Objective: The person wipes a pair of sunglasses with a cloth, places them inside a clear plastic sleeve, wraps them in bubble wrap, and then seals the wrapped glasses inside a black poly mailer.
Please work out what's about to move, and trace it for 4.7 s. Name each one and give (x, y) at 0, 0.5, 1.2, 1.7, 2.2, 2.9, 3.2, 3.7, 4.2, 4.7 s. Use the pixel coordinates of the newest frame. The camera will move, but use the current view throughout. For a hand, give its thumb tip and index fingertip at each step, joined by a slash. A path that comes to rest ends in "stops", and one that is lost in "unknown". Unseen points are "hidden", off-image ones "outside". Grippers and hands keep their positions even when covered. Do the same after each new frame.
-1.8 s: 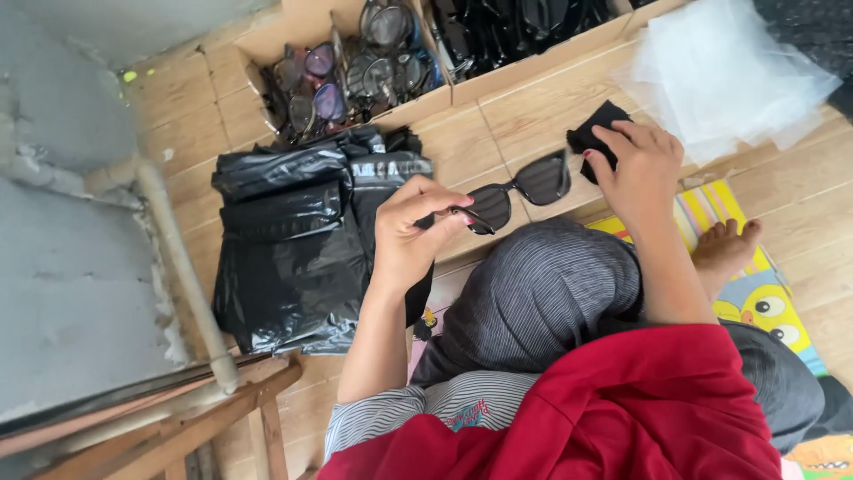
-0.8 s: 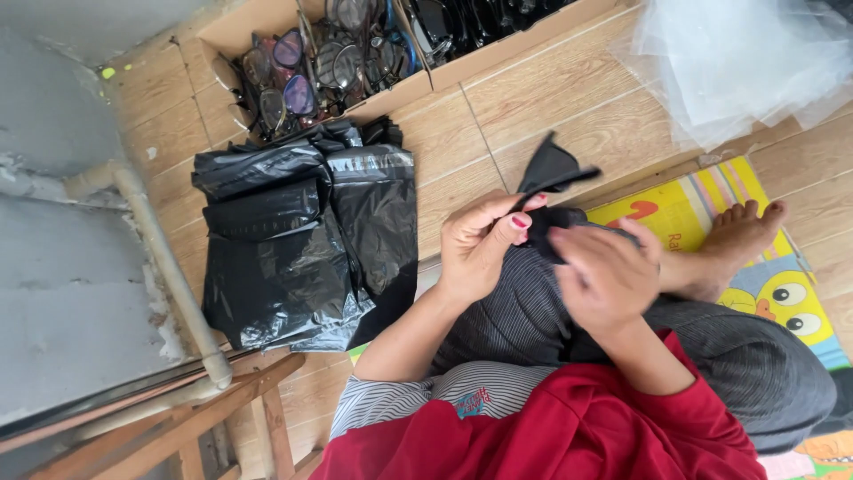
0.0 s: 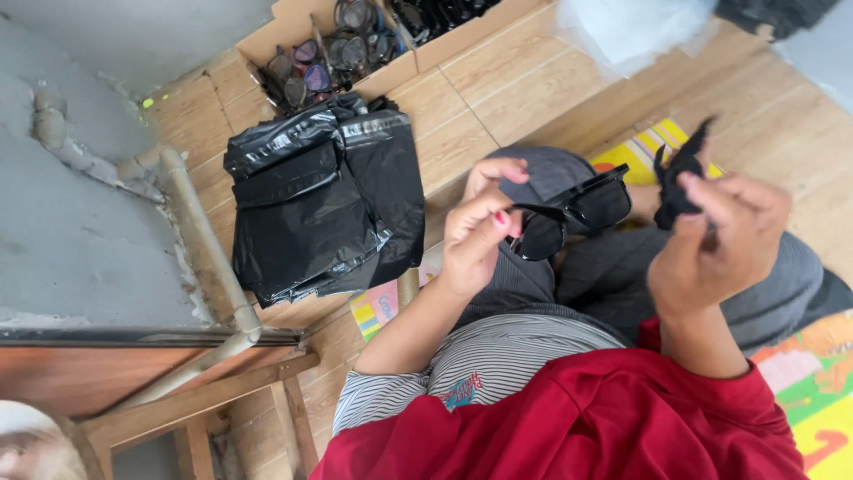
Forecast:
black sunglasses: (565, 213) (631, 279) (655, 203) (647, 115) (507, 153) (493, 144) (497, 146) (513, 158) (491, 161) (495, 170)
black cleaning cloth: (681, 176) (583, 236) (605, 185) (581, 148) (494, 180) (474, 161) (478, 167) (514, 180) (545, 172) (504, 169)
left hand: (503, 214)/(521, 236) (550, 297)/(569, 301) (584, 220)/(591, 236) (612, 153)/(606, 167) (499, 189)/(502, 200) (468, 189)/(476, 203) (471, 182)/(479, 202) (467, 183)/(479, 206) (428, 176)/(440, 199) (468, 178)/(479, 202)
right hand: (700, 207)/(693, 179) (533, 348)/(540, 271) (582, 289)/(592, 209) (548, 222)/(550, 165) (521, 247)/(496, 201) (491, 228)/(482, 183) (499, 218)/(485, 186) (492, 198)/(488, 212) (572, 157)/(557, 168) (503, 200)/(486, 190)

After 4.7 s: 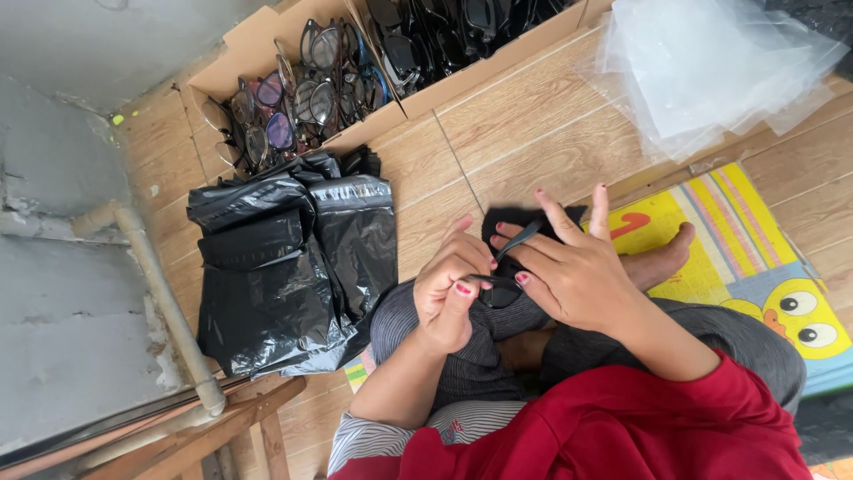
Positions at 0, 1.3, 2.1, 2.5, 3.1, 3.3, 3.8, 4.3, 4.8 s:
black sunglasses: (507, 264) (510, 249) (499, 260) (516, 278) (553, 225) (565, 219) (584, 208) (582, 196) (546, 223)
black cleaning cloth: (526, 227) (548, 208) (548, 235) (551, 267) (563, 265) (583, 266) (570, 267) (554, 235) (536, 259)
left hand: (467, 280)/(483, 294) (442, 282)/(459, 303) (426, 270)/(447, 288) (407, 232)/(456, 234) (503, 246)/(511, 228) (504, 241)/(512, 228) (552, 294)/(542, 262) (566, 286)/(565, 266) (522, 260)/(504, 259)
right hand: (520, 270)/(502, 248) (537, 259)/(525, 236) (546, 262)/(522, 245) (600, 254)/(574, 259) (574, 258)/(576, 245) (589, 243)/(588, 246) (580, 249)/(585, 240) (579, 239)/(574, 239) (548, 259)/(542, 256)

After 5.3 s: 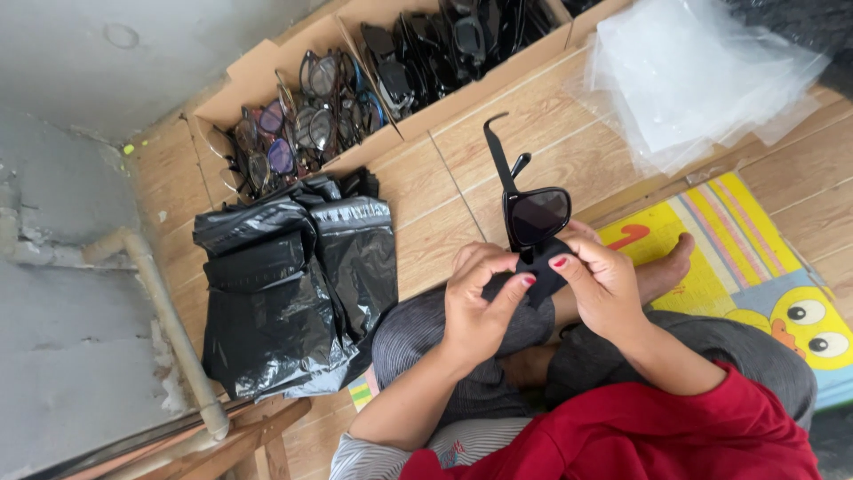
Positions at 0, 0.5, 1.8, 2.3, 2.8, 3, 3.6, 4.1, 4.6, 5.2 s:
black sunglasses: (533, 229) (545, 230) (562, 236) (548, 246) (528, 249) (525, 247) (524, 241) (519, 241) (535, 234) (578, 208)
black cleaning cloth: (533, 271) (533, 265) (543, 251) (538, 267) (530, 274) (532, 278) (527, 279) (527, 278) (550, 270) (569, 262)
left hand: (531, 272)/(523, 265) (529, 265)/(526, 257) (532, 259)/(529, 253) (537, 270)/(524, 259) (531, 269)/(515, 270) (527, 264)/(509, 278) (518, 263)/(513, 269) (521, 260)/(511, 268) (537, 269)/(526, 262) (556, 284)/(543, 263)
right hand: (553, 254)/(552, 269) (547, 261)/(549, 260) (560, 260)/(563, 259) (548, 267)/(564, 266) (540, 273)/(566, 271) (527, 285)/(560, 277) (531, 275)/(552, 273) (534, 274)/(554, 275) (561, 256)/(566, 261) (582, 250)/(579, 247)

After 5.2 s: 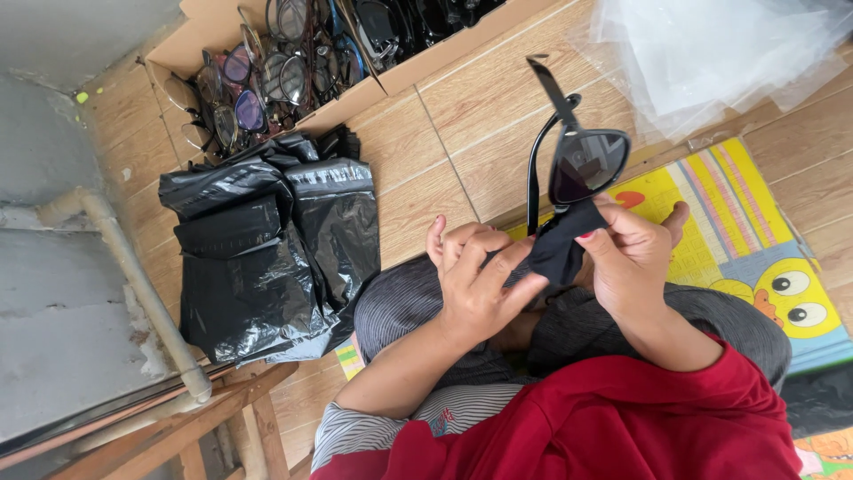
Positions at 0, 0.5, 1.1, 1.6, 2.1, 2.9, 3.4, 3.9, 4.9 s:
black sunglasses: (573, 184) (529, 214) (456, 201) (477, 211) (480, 220) (471, 215) (503, 221) (527, 200) (509, 234)
black cleaning cloth: (560, 243) (566, 245) (512, 217) (534, 209) (522, 232) (523, 245) (516, 254) (517, 242) (545, 215)
left hand: (544, 267)/(533, 246) (506, 251)/(520, 239) (477, 219)/(480, 224) (485, 231)/(487, 225) (509, 240)/(502, 215) (487, 236)/(479, 221) (486, 239)/(488, 234) (501, 270)/(505, 257) (504, 242)/(502, 253)
right hand: (574, 229)/(571, 225) (574, 223)/(569, 238) (528, 242)/(508, 213) (541, 243)/(526, 222) (541, 237)/(517, 212) (533, 244)/(537, 236) (540, 253)/(543, 260) (520, 312)/(521, 243) (536, 284)/(529, 227)

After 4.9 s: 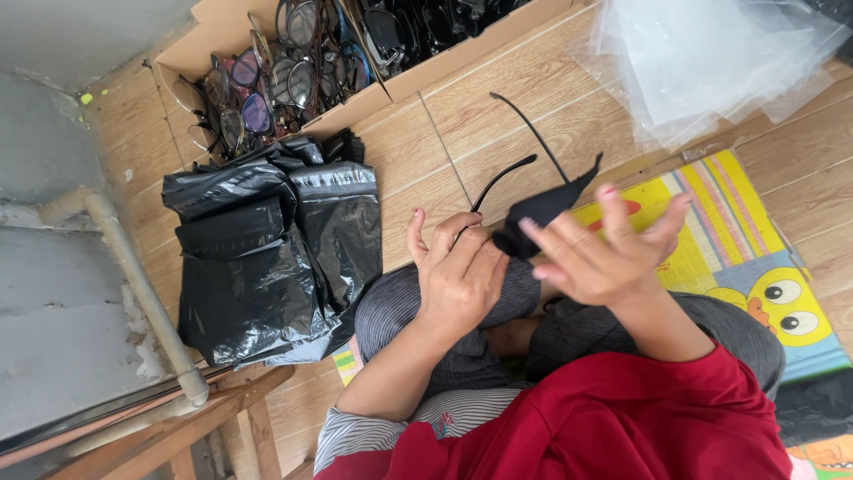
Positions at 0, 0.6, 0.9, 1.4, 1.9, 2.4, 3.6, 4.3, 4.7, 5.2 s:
black sunglasses: (509, 229) (501, 219) (500, 223) (510, 231) (526, 216) (542, 229) (546, 213) (553, 204) (509, 226) (499, 232)
black cleaning cloth: (544, 213) (534, 200) (538, 196) (533, 207) (553, 212) (565, 225) (564, 230) (600, 241) (542, 276) (539, 275)
left hand: (504, 237)/(502, 248) (507, 242)/(503, 253) (509, 247)/(504, 258) (501, 246)/(497, 250) (516, 255)/(512, 250) (534, 265)/(529, 259) (531, 262)/(535, 264) (497, 244)/(497, 229) (487, 241)/(499, 240) (487, 242)/(495, 231)
right hand: (534, 280)/(528, 225) (524, 287)/(516, 227) (529, 286)/(523, 220) (526, 286)/(520, 232) (562, 239)/(572, 204) (576, 237)/(582, 229) (583, 232)/(598, 223) (617, 235)/(609, 241) (562, 297)/(585, 270) (558, 306)/(548, 302)

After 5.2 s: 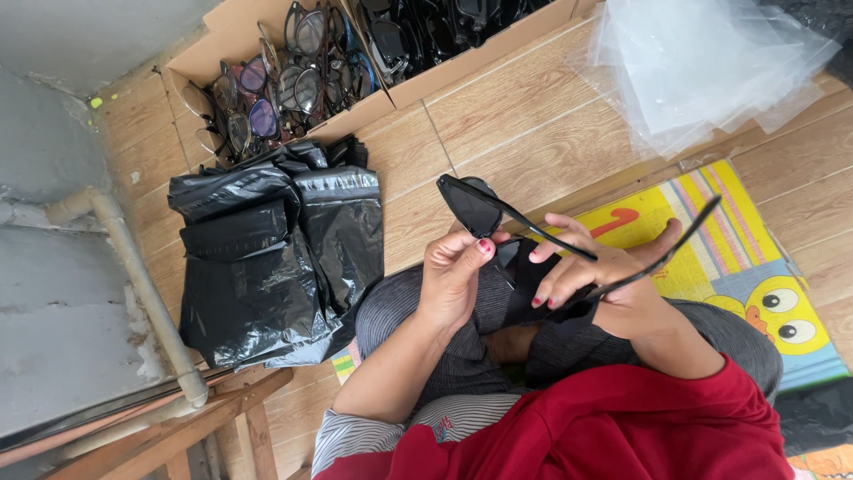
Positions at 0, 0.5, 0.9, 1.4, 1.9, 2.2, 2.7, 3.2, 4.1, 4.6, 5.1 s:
black sunglasses: (504, 240) (491, 234) (514, 246) (530, 255) (527, 240) (503, 242) (510, 253) (509, 256) (553, 266) (567, 249) (551, 256)
black cleaning cloth: (544, 283) (650, 240) (754, 175) (561, 227) (557, 231) (612, 199) (706, 158) (517, 236) (528, 261) (547, 259) (520, 238)
left hand: (491, 249)/(499, 239) (483, 236)/(481, 245) (513, 257)/(502, 250) (540, 273)/(526, 267) (527, 261)/(515, 262) (503, 243)/(493, 247) (499, 252)/(502, 258) (494, 247)/(497, 258) (531, 289)/(503, 240) (511, 250)/(505, 240) (529, 261)/(520, 250)
right hand: (563, 314)/(553, 310) (645, 247)/(627, 239) (761, 175)/(760, 187) (617, 260)/(577, 228) (566, 230)/(564, 209) (628, 195)/(613, 183) (749, 175)/(773, 166) (542, 283)/(513, 250) (540, 290)/(537, 279) (548, 254)/(542, 245) (534, 260)/(546, 251)

